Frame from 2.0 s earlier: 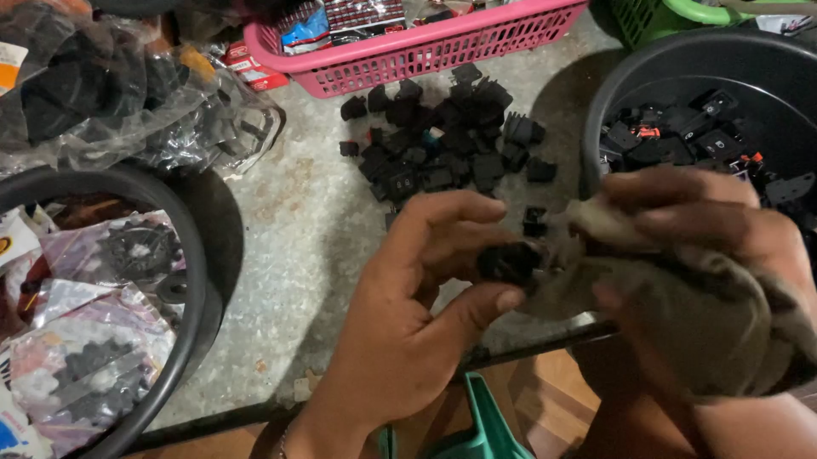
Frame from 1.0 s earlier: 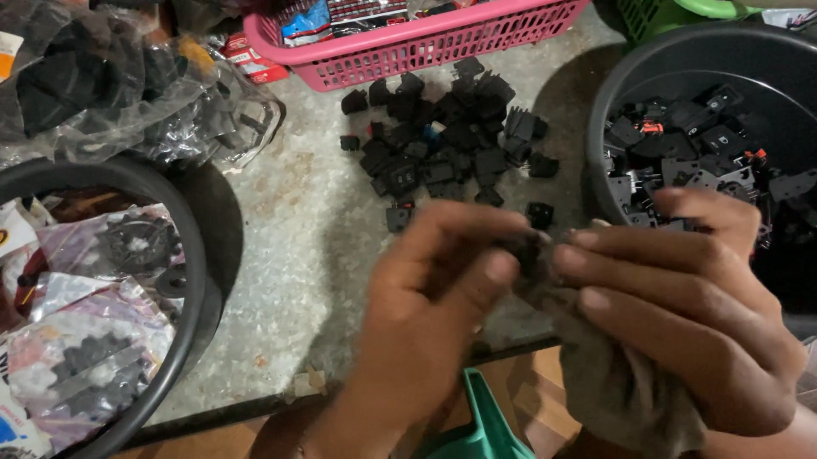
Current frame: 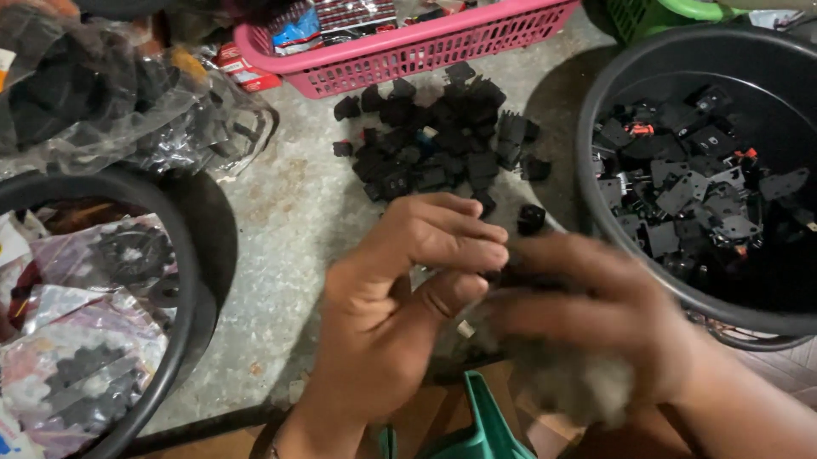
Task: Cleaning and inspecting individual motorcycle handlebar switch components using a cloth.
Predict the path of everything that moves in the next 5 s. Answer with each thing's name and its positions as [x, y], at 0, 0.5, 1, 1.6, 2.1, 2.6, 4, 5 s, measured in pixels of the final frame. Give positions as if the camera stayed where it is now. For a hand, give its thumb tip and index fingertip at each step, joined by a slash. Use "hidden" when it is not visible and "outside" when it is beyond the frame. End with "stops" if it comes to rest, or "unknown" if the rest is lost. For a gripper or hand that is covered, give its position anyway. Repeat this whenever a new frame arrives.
olive-brown cloth: [568, 376] [594, 333] [662, 223] [662, 201] [651, 273] [619, 294] [615, 321] [636, 284]
black rocker switch: hidden hidden hidden hidden [410, 220] [441, 238] hidden [503, 261]
left hand: [489, 285]/[492, 270] [448, 238]/[465, 191] [421, 233]/[437, 214] [398, 263]/[433, 208] [396, 246]/[418, 208] [454, 278]/[459, 198] [531, 308]/[548, 258] [510, 301]/[503, 230]
right hand: [521, 356]/[497, 321] [524, 286]/[519, 265] [754, 185]/[710, 94] [774, 166]/[688, 100] [643, 288]/[636, 150] [654, 320]/[528, 245] [522, 295]/[507, 234] [553, 302]/[545, 237]

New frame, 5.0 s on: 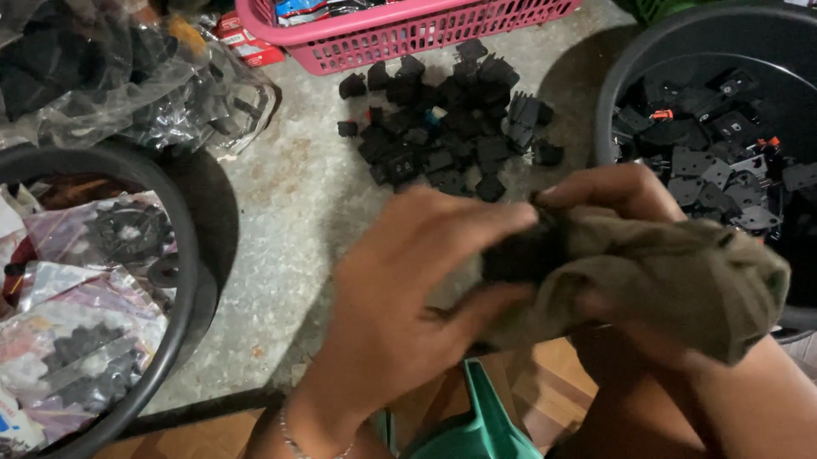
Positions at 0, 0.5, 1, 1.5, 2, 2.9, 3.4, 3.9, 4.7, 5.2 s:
olive-brown cloth: [664, 278] [658, 240] [638, 305] [673, 327] [681, 284] [639, 343] [606, 357] [607, 297] [648, 324] [657, 335]
black rocker switch: [523, 251] [501, 242] [527, 289] [551, 317] [541, 244] [536, 276] [509, 257] [461, 202] [544, 258] [533, 263]
left hand: [531, 293]/[527, 217] [521, 280]/[504, 204] [552, 306]/[544, 252] [567, 353]/[572, 256] [530, 278]/[519, 236] [512, 271]/[533, 233] [497, 264]/[517, 211] [452, 233]/[466, 180] [529, 303]/[519, 252] [515, 279]/[513, 242]
right hand: [574, 295]/[567, 228] [678, 270]/[590, 205] [541, 285]/[540, 220] [573, 287]/[575, 237] [680, 319]/[583, 201] [549, 314]/[542, 219] [529, 329]/[512, 243] [536, 314]/[525, 185] [544, 312]/[548, 236] [553, 319]/[542, 235]

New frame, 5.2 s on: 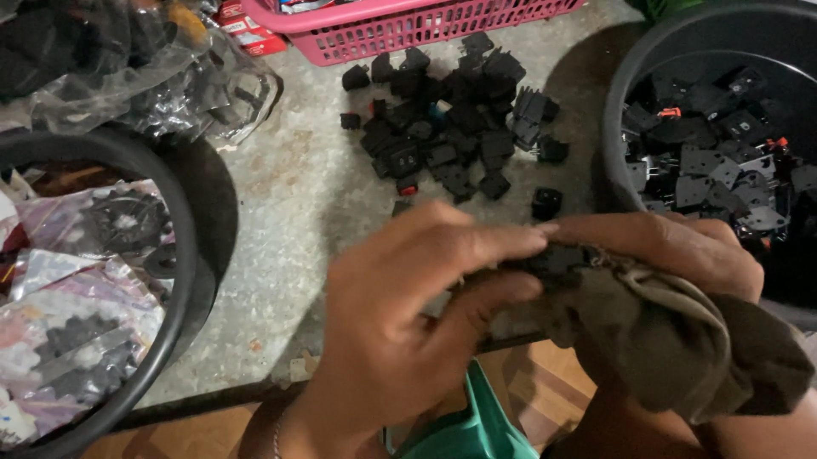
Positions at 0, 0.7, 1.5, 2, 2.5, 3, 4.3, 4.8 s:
olive-brown cloth: [677, 342] [627, 375] [706, 343] [649, 380] [583, 427] [716, 325] [680, 341] [672, 295]
black rocker switch: [551, 264] [517, 289] [570, 281] [542, 317] [551, 367] [571, 298] [555, 293] [540, 267]
left hand: [535, 281]/[536, 243] [508, 249]/[520, 224] [535, 287]/[568, 229] [537, 263]/[559, 246] [559, 300]/[594, 294] [582, 322]/[587, 253] [550, 350]/[578, 227] [523, 312]/[540, 232]
right hand: [566, 322]/[559, 235] [540, 347]/[524, 296] [624, 265]/[625, 230] [581, 318]/[575, 285] [538, 408]/[575, 374] [670, 255]/[681, 192] [630, 311]/[653, 215] [576, 292]/[595, 175]

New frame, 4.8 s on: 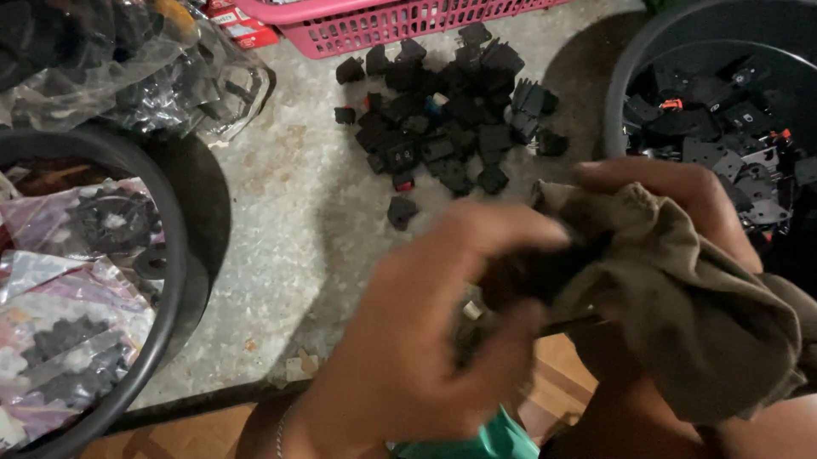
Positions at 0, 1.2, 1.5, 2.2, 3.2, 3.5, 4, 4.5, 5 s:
olive-brown cloth: [683, 300] [688, 324] [682, 300] [667, 334] [641, 367] [685, 267] [715, 236] [645, 293] [664, 267]
black rocker switch: [546, 270] [568, 300] [549, 283] [545, 264] [540, 228] [693, 108] [678, 120] [664, 130] [664, 130]
black switch with metal pins: [402, 212] [402, 212] [402, 212] [402, 212] [402, 212] [402, 212] [402, 212] [415, 212] [464, 228]
left hand: [530, 318]/[548, 236] [559, 346]/[588, 247] [580, 343]/[586, 231] [548, 306]/[564, 225] [510, 254]/[535, 184] [479, 236]/[488, 176] [397, 213]/[412, 188] [390, 219]/[403, 204] [472, 250]/[477, 210]
right hand: [583, 296]/[602, 175] [563, 293]/[601, 221] [587, 274]/[609, 204] [555, 297]/[604, 224] [534, 298]/[517, 251] [601, 191]/[618, 178] [687, 187]/[688, 120] [578, 300]/[561, 280] [579, 223]/[593, 141]

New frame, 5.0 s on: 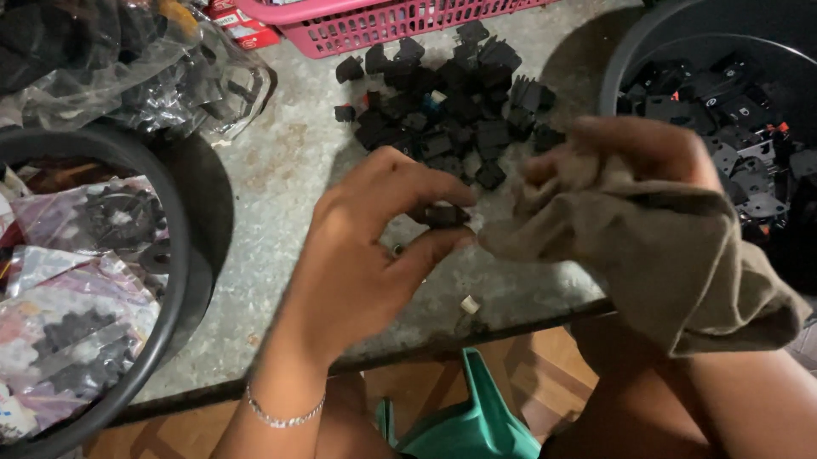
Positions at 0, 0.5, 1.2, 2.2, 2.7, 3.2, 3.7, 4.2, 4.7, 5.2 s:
olive-brown cloth: [657, 255] [583, 308] [652, 312] [630, 294] [668, 239] [643, 221] [675, 260] [666, 277] [664, 305] [658, 288]
black switch with metal pins: [444, 215] [492, 226] [552, 240] [522, 264] [504, 211] [543, 226] [555, 236] [553, 249] [560, 256] [525, 233]
left hand: [463, 240]/[467, 201] [513, 241]/[515, 161] [507, 248]/[525, 212] [510, 281]/[521, 258] [478, 239]/[488, 211] [515, 255]/[511, 237] [550, 282]/[544, 273] [541, 296]/[547, 268] [541, 277]/[537, 277] [501, 236]/[502, 237]
right hand: [573, 212]/[584, 129] [516, 265]/[543, 170] [565, 250]/[581, 204] [533, 264]/[559, 211] [595, 231]/[571, 188] [665, 251]/[575, 240] [557, 277]/[546, 233] [571, 291]/[552, 250] [577, 264]/[546, 246] [560, 278]/[569, 199]

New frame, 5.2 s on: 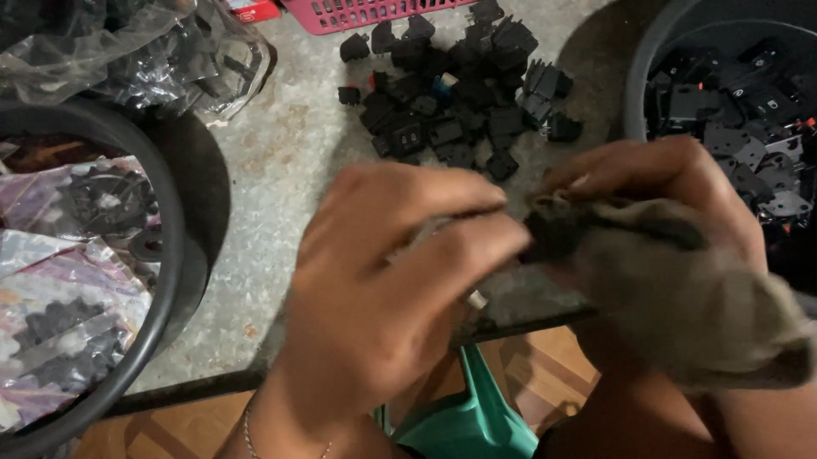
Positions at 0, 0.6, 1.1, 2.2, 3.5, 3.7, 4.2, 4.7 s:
olive-brown cloth: [689, 293] [640, 356] [690, 364] [712, 318] [700, 345] [697, 340] [708, 343] [702, 340]
black switch with metal pins: [549, 237] [535, 210] [547, 231] [578, 253] [573, 277] [575, 270] stops
left hand: [518, 237]/[520, 239] [493, 217]/[500, 211] [501, 231]/[519, 227] [548, 282]/[546, 258] [538, 293]/[550, 261] [546, 293]/[553, 263] [555, 296]/[561, 275] [547, 285]/[553, 267]
right hand: [578, 280]/[590, 193] [535, 326]/[516, 275] [589, 303]/[550, 290] [582, 300]/[589, 203] [586, 292]/[571, 246] [580, 291]/[570, 229] [578, 299]/[581, 246] [572, 316]/[585, 243]

